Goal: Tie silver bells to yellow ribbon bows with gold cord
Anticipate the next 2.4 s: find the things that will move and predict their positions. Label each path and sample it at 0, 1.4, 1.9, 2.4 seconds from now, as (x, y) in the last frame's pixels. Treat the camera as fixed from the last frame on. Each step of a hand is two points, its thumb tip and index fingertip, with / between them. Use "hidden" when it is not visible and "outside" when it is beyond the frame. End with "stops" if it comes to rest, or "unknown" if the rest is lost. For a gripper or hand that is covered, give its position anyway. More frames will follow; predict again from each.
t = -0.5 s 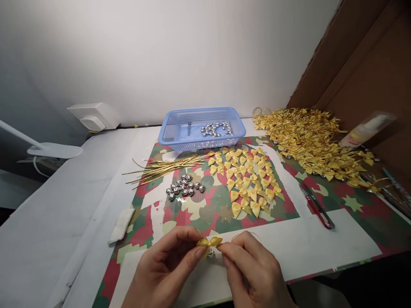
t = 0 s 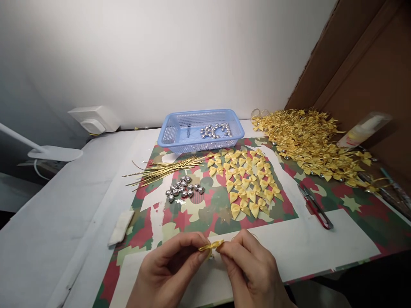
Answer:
yellow ribbon bow with silver bell: (211, 246) (216, 253) (218, 252) (215, 248)
right hand: (229, 252)/(217, 264) (229, 253)/(219, 270) (223, 253)/(217, 265) (226, 251)/(222, 241)

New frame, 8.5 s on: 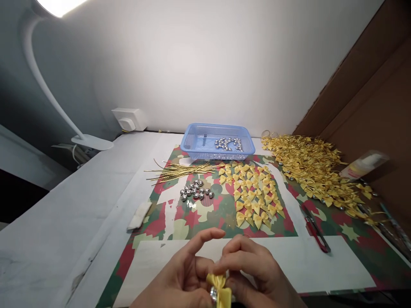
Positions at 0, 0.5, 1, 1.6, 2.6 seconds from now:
yellow ribbon bow with silver bell: (218, 288) (217, 264) (223, 254) (221, 259) (221, 258)
needle with thin thread: hidden hidden hidden (246, 255) (235, 262)
left hand: (222, 305)/(224, 236) (219, 262)/(221, 250) (218, 249)/(228, 246) (202, 240)/(213, 241) (209, 267)/(221, 250)
right hand: (221, 284)/(208, 279) (231, 266)/(235, 278) (240, 245)/(231, 255) (255, 242)/(243, 238) (244, 263)/(233, 261)

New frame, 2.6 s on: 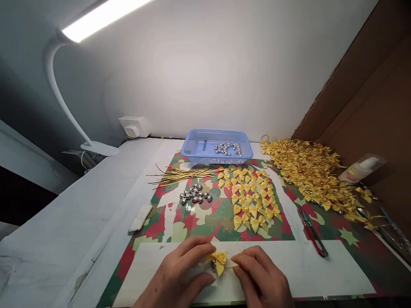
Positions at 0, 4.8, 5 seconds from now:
yellow ribbon bow with silver bell: (218, 261) (215, 267) (211, 267)
right hand: (240, 266)/(229, 264) (222, 263)/(209, 249) (224, 272)/(209, 248)

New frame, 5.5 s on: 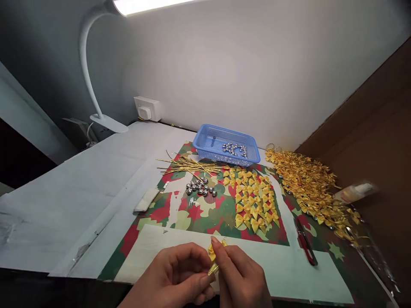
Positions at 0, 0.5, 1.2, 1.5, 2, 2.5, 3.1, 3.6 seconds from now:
gold cord: (213, 269) (212, 273) (214, 273) (217, 273) (215, 281) (222, 269) (216, 277) (216, 274)
left hand: (222, 275)/(214, 276) (219, 285)/(216, 286) (223, 278)/(222, 277) (222, 276)/(215, 270) (214, 277)/(217, 264) (224, 267)/(226, 286) (219, 271)/(213, 292) (212, 282)/(212, 302)
right hand: (219, 263)/(213, 239) (217, 262)/(212, 241) (218, 260)/(211, 240) (227, 277)/(216, 244) (222, 273)/(222, 288) (229, 269)/(225, 282) (235, 241)/(224, 245) (228, 245)/(223, 256)

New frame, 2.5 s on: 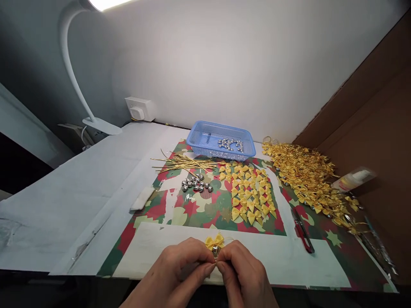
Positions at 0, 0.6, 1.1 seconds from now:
gold cord: (216, 262) (209, 269) (210, 267)
left hand: (217, 260)/(219, 277) (212, 263)/(206, 284) (206, 274)/(205, 293)
right hand: (224, 261)/(219, 273) (229, 234)/(219, 239) (223, 239)/(218, 249)

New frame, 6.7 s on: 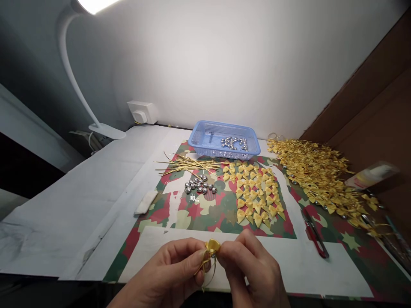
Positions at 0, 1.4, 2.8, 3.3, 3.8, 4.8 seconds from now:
yellow ribbon bow with silver bell: (213, 248) (214, 254) (206, 243) (194, 226) (211, 247) (212, 265)
gold cord: (209, 269) (206, 276) hidden hidden (208, 264) (207, 284)
left hand: (213, 252)/(209, 263) (212, 256)/(206, 273) (203, 249)/(210, 271) (189, 229)/(195, 242) (202, 249)/(210, 266) (202, 266)/(213, 275)
right hand: (228, 252)/(215, 261) (218, 255)/(214, 270) (213, 259)/(201, 259) unknown

